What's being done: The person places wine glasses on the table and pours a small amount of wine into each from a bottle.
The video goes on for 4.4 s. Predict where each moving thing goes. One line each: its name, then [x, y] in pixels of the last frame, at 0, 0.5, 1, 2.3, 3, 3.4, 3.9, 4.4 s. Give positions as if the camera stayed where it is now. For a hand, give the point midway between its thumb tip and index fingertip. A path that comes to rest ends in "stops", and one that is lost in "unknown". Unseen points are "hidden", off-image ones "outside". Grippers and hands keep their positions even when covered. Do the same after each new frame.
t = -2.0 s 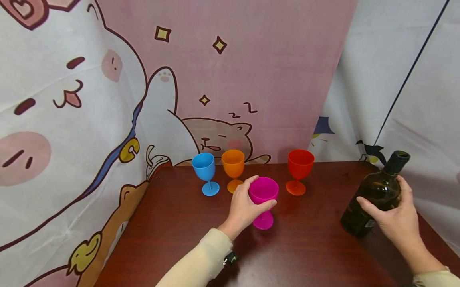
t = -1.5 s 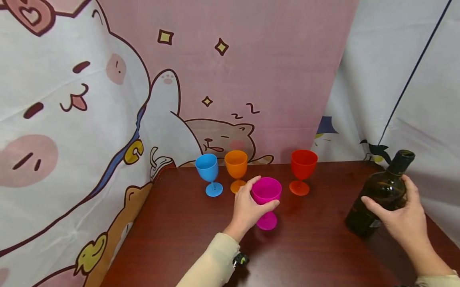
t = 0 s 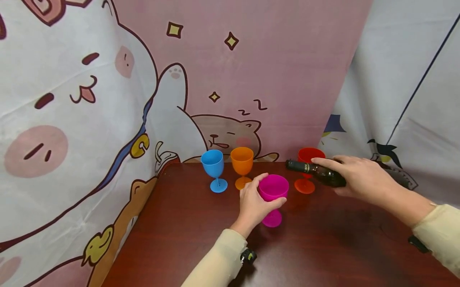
dark green wine bottle: [345, 175] [354, 172] [353, 170] [356, 169] [348, 175] [322, 186] [344, 178] [399, 193]
right hand: [329, 175] [326, 178] [324, 180] [326, 181] [317, 185] [307, 183] [351, 167] [412, 179]

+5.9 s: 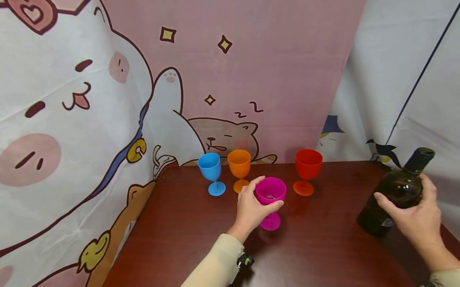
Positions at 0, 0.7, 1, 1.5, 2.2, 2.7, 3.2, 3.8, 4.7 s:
magenta plastic wine glass: [270, 199] [277, 176] [277, 170] [274, 167] [276, 168] [271, 165] stops
red plastic wine glass: [307, 170] [307, 170] [307, 170] [307, 170] [307, 170] [307, 170] [307, 170] [313, 167] [263, 197]
left hand: [279, 189] [284, 165] [282, 159] [278, 157] [282, 154] [305, 151] [321, 158] [318, 158] [269, 188]

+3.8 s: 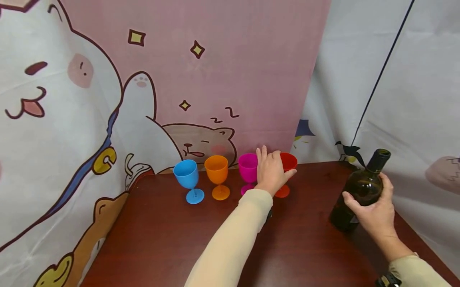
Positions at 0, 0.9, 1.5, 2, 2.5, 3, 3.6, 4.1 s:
red plastic wine glass: [287, 171] [240, 204] stops
dark green wine bottle: [360, 192] [360, 191] [360, 192] [351, 191] [320, 175] [308, 174] [311, 167] [312, 162]
left hand: [293, 161] [246, 193] stops
right hand: [369, 184] [368, 183] [369, 183] [356, 179] [315, 172] [290, 175] stops

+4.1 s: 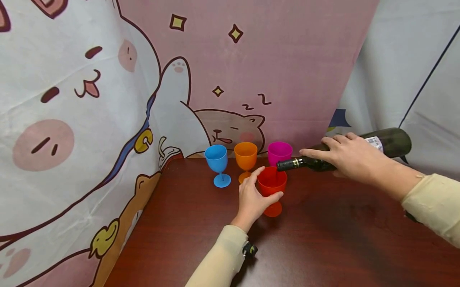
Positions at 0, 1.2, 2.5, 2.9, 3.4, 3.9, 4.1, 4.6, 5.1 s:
dark green wine bottle: [351, 152] [351, 150] [316, 175] [343, 159] [409, 174] [419, 184] stops
right hand: [322, 162] [320, 163] [307, 166] [349, 147] [420, 159] [437, 166] [434, 168] [431, 171] [429, 173]

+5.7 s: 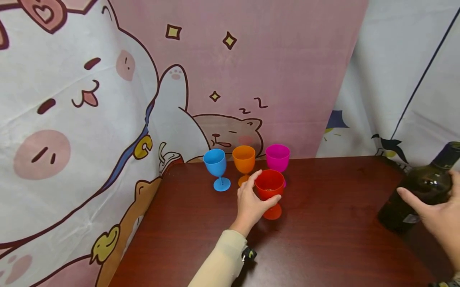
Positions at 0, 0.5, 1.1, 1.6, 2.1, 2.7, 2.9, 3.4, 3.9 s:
red plastic wine glass: [270, 191] [270, 190] [270, 190] [271, 190] [280, 185] [312, 173] [315, 171] [314, 164] [314, 164]
left hand: [276, 183] [276, 182] [275, 183] [276, 182] [286, 177] [318, 167] [321, 164] [317, 157] unknown

